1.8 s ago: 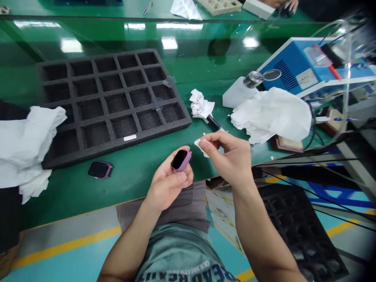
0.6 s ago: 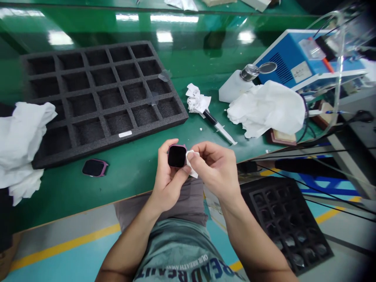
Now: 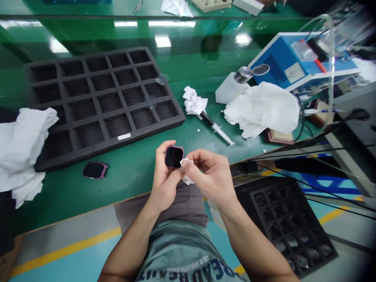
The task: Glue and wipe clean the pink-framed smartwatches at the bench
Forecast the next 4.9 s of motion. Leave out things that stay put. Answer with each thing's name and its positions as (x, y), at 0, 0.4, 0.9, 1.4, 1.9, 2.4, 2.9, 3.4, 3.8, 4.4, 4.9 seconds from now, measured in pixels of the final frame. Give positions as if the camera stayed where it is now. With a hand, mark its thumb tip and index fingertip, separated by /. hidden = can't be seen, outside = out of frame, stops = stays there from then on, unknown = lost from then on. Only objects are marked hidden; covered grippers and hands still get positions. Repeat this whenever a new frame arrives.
pink-framed smartwatch: (174, 157) (172, 155) (169, 154) (172, 157) (173, 157) (175, 155) (182, 157) (182, 157) (184, 156) (191, 163) (192, 161)
small white wipe: (187, 171) (185, 163) (182, 157) (183, 147) (192, 151) (177, 167) (196, 157) (196, 171) (195, 171) (200, 163) (209, 157)
left hand: (185, 165)/(174, 143) (184, 167)/(172, 142) (180, 167)/(169, 141) (182, 171)/(175, 144) (180, 171)/(176, 147) (181, 172)/(177, 145) (187, 168)/(184, 145) (184, 163)/(183, 147) (190, 167)/(184, 143) (199, 177)/(192, 147) (201, 172)/(194, 145)
right hand: (182, 156)/(184, 162) (180, 152)/(182, 157) (179, 152)/(181, 157) (179, 139)/(181, 144) (188, 141)/(189, 144) (181, 161)/(177, 164) (192, 148)/(191, 151) (191, 161)/(191, 165) (191, 160)/(190, 164) (196, 149)/(195, 153) (204, 147)/(204, 150)

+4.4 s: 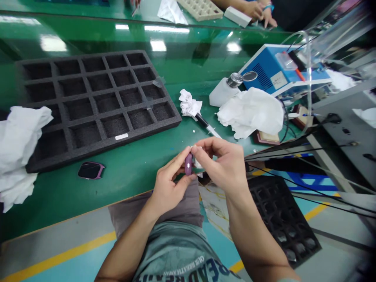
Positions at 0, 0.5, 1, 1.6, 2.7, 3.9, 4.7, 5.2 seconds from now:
pink-framed smartwatch: (189, 164) (190, 161) (190, 163) (190, 165) (178, 163) stops
small white wipe: (197, 163) (205, 159) (207, 166) (200, 154) (192, 152) (187, 168) (189, 152) (187, 164)
left hand: (196, 177)/(190, 148) (198, 172)/(192, 146) (199, 173)/(194, 151) (195, 175)/(194, 152) (193, 167)/(179, 141) (192, 164)/(173, 138) (190, 171)/(180, 142) (187, 171)/(181, 145)
right hand: (194, 150)/(193, 154) (201, 148)/(201, 151) (204, 158)/(205, 159) (201, 146)/(201, 149) (195, 145)/(193, 148) (191, 156)/(189, 160) (192, 147)/(188, 152) (187, 156)/(186, 161)

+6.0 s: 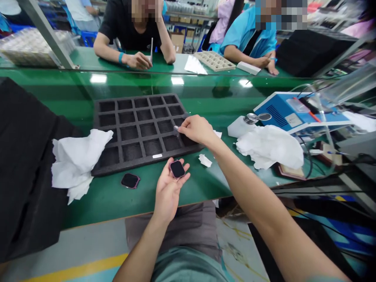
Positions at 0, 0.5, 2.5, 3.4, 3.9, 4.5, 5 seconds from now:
pink-framed smartwatch: (177, 169) (181, 171) (332, 281) (231, 179) (188, 137) stops
pink-framed smartwatch: (130, 181) (130, 181) (130, 181) (130, 181) (155, 192) (191, 189) (182, 175)
clear protective film: (176, 128) (192, 156) hidden hidden hidden hidden hidden
left hand: (182, 181)/(173, 159) (186, 184)/(178, 158) (211, 177)/(208, 176) (139, 193)/(113, 173) (155, 204)/(130, 176) (201, 206)/(191, 175) (193, 185)/(181, 166)
right hand: (178, 129)/(182, 132) (190, 157)/(200, 160) (337, 270)/(323, 267) (178, 152)/(176, 147) (166, 193)/(159, 175) (199, 203)/(202, 172) (208, 155)/(206, 154)

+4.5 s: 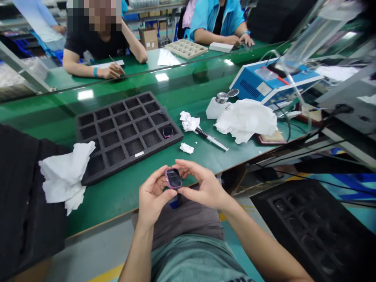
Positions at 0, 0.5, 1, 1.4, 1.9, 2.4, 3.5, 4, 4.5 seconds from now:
pink-framed smartwatch: (173, 179) (164, 168) (166, 175) (179, 176) (166, 162) (166, 161) (166, 169) (165, 169) (160, 170)
small white wipe: (187, 148) (185, 147) (184, 158) (184, 157) (220, 90) (217, 92) (168, 172) (163, 164) (162, 165)
left hand: (178, 191)/(166, 167) (168, 174)/(158, 160) (166, 188)/(160, 165) (183, 191)/(174, 165) (169, 167)/(160, 154) (168, 166)/(160, 153) (171, 177)/(164, 159) (166, 172)/(161, 157) (164, 172)/(162, 156)
right hand: (179, 189)/(174, 161) (187, 144)/(186, 144) (187, 154)/(186, 157) (177, 162)/(178, 154) (224, 88)/(220, 86) (218, 89)/(218, 91) (163, 164)/(163, 168) (158, 162)/(157, 166) (157, 160)/(155, 166)

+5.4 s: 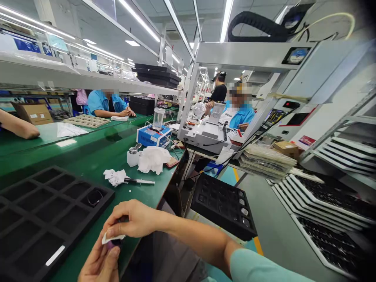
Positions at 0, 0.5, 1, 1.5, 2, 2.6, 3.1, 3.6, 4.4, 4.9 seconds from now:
pink-framed smartwatch: (116, 244) (122, 240) (118, 246) (124, 249) (125, 257) (107, 254) (110, 247) (122, 234) (121, 235) (129, 236)
small white wipe: (112, 237) (123, 228) (120, 235) (127, 241) (124, 254) (128, 248) (126, 242) (135, 228) (135, 155) (127, 225)
right hand: (104, 234)/(105, 233) (116, 231)/(116, 237) (115, 240)/(117, 244) (119, 235)/(121, 241) (116, 248)/(117, 253) (126, 240)/(126, 247) (122, 235)/(123, 239) (130, 223)/(132, 229) (137, 158)/(136, 160) (123, 223)/(124, 229)

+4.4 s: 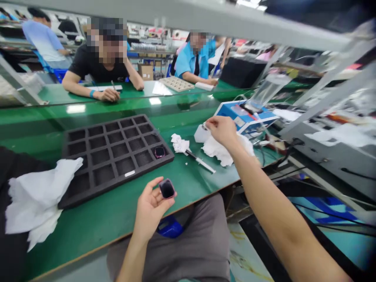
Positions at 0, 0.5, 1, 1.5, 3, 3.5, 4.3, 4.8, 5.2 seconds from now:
pink-framed smartwatch: (167, 189) (173, 194) (172, 192) (172, 196) hidden hidden (169, 189) (168, 189) (171, 191)
small white wipe: (206, 125) (174, 185) (175, 184) (170, 192) (167, 184) (167, 187) (180, 178) (175, 182) hidden
left hand: (177, 199)/(163, 181) (182, 205)/(171, 187) (181, 202)/(172, 185) (178, 201)/(173, 185) unknown
right hand: (207, 129)/(204, 131) (172, 181)/(171, 186) (175, 181)/(173, 185) (170, 189)/(168, 193) (168, 181)/(163, 180) (170, 182)/(164, 183) (179, 175)/(173, 180) (178, 177)/(171, 183) (179, 136)/(174, 138)

